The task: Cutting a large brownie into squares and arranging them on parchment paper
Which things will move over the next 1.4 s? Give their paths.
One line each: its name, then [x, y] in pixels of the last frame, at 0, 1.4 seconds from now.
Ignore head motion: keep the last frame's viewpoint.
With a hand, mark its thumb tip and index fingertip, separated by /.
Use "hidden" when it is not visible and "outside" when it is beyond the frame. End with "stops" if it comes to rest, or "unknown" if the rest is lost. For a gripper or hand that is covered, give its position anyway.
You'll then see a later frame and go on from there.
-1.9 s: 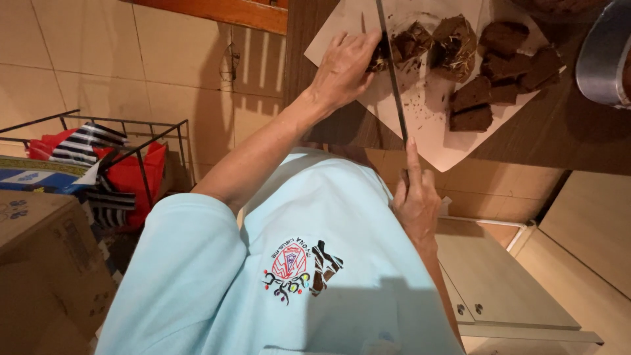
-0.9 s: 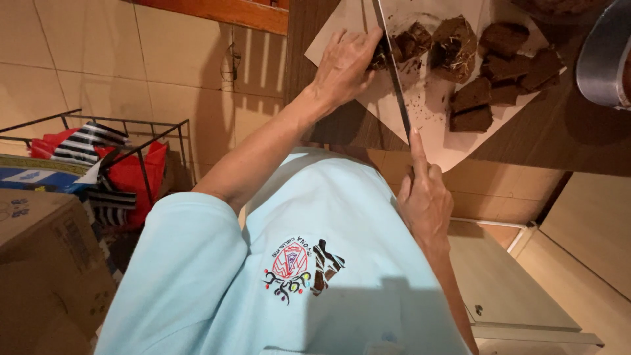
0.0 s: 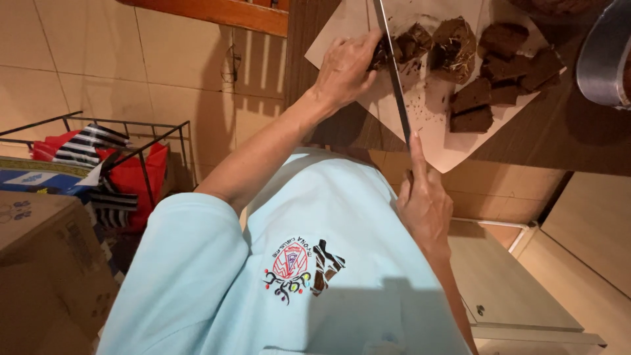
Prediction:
long knife with green handle: [397, 87] [382, 80]
right hand: [408, 181]/[416, 136] [390, 153]/[395, 115]

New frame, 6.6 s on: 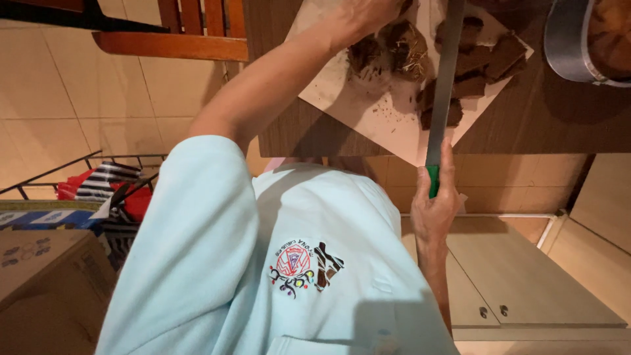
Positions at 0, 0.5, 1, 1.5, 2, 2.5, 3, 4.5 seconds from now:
long knife with green handle: [444, 89] [405, 98] [382, 97] [381, 96] [381, 92] [378, 90] [376, 85] [371, 79]
right hand: [425, 167]/[447, 140] [409, 174]/[419, 146] [396, 171]/[400, 144] [396, 173]/[400, 141] [398, 172]/[399, 133] [394, 168]/[397, 129] [391, 164]/[395, 128] [384, 149]/[388, 120]

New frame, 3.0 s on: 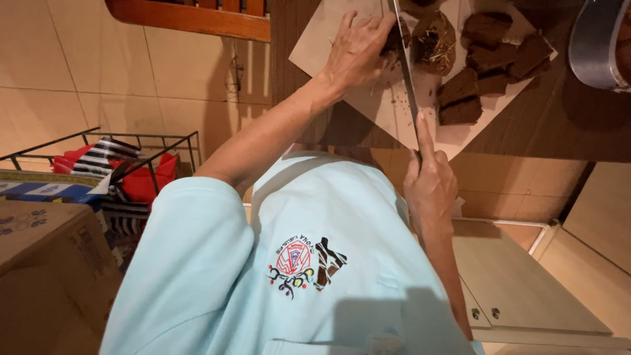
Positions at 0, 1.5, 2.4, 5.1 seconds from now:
long knife with green handle: [407, 74] [398, 69] [397, 82] [441, 108]
left hand: [377, 58]/[393, 19] [385, 56]/[389, 18] [404, 63]/[405, 10] unknown
right hand: [413, 156]/[423, 119] [404, 142]/[412, 112] [400, 149]/[410, 119] [437, 188]/[452, 170]

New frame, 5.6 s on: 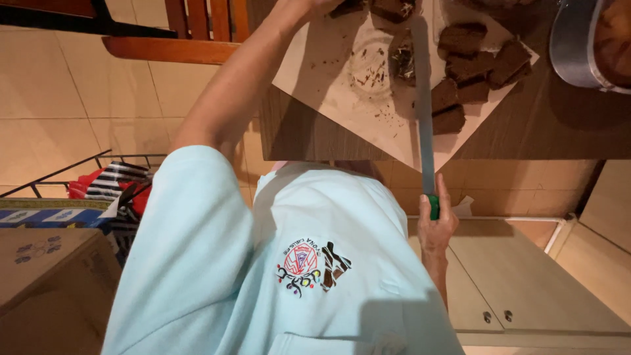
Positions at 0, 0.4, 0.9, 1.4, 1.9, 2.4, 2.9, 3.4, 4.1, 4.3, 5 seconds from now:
long knife with green handle: [425, 116] [446, 111] [458, 117] [453, 114] [437, 112] [428, 113] [399, 118] [391, 121] stops
large brownie chunk with shredded topping: [403, 57] [403, 57] [403, 57] [404, 64] [407, 60] [386, 78] [364, 87] [372, 85] stops
right hand: [425, 194]/[439, 175] [431, 196]/[447, 178] [438, 198]/[459, 182] [439, 196]/[459, 179] [436, 191]/[454, 174] [428, 192]/[445, 173] [409, 195]/[419, 174] [405, 195]/[411, 176] [416, 202]/[416, 172] [417, 204]/[416, 167] [415, 209]/[414, 165]

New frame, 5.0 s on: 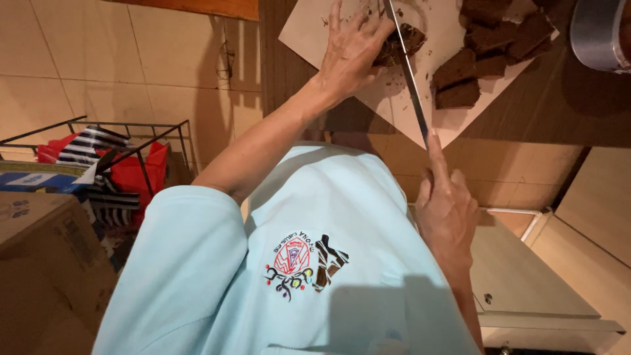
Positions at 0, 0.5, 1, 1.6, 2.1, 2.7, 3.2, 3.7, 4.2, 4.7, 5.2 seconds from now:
long knife with green handle: [411, 84] [408, 81] [404, 79] [404, 84] [398, 84] [393, 87] [398, 84] [399, 85] [392, 87] stops
large brownie chunk with shredded topping: [397, 45] [397, 47] [398, 45] [400, 51] [397, 57] [399, 58] [402, 53] [393, 58] stops
left hand: [379, 68]/[395, 23] [379, 66]/[394, 24] [381, 67]/[390, 27] [381, 75]/[392, 36] [381, 78]/[391, 43] [367, 69]/[410, 50] [364, 80]/[410, 43] [369, 79]/[372, 39] [373, 79]/[372, 39] [362, 75]/[374, 43] [360, 73]/[372, 50]
right hand: [430, 182]/[434, 134] [420, 174]/[427, 130] [416, 165]/[421, 127] [414, 169]/[421, 138] [408, 165]/[415, 133] [403, 162]/[410, 135] [413, 157]/[419, 132] [411, 159]/[418, 133] [404, 167]/[412, 144] [405, 170]/[411, 143] [408, 168]/[413, 136]

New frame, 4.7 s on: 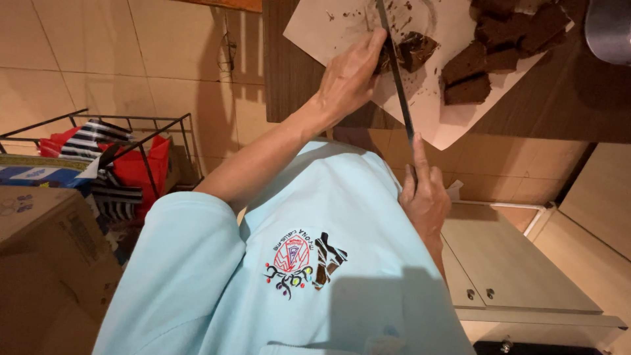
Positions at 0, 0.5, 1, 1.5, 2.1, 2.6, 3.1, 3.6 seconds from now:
long knife with green handle: [398, 84] [400, 80] [399, 79] [401, 78] [399, 75] [395, 77] [387, 76] [383, 72]
large brownie chunk with shredded topping: [398, 54] [399, 55] [398, 52] [400, 53] [401, 54] [394, 54] [375, 48] [374, 43]
left hand: [369, 71]/[382, 38] [367, 69]/[379, 45] [370, 67]/[382, 26] [369, 69]/[384, 34] [375, 69]/[382, 27] [370, 66]/[374, 24] [364, 66]/[364, 32] [366, 62]/[362, 27]
right hand: [411, 168]/[418, 141] [414, 166]/[420, 134] [416, 167]/[421, 128] [417, 171]/[424, 131] [415, 169]/[420, 125] [418, 177]/[421, 133] [415, 165]/[414, 116] [408, 156]/[406, 115]

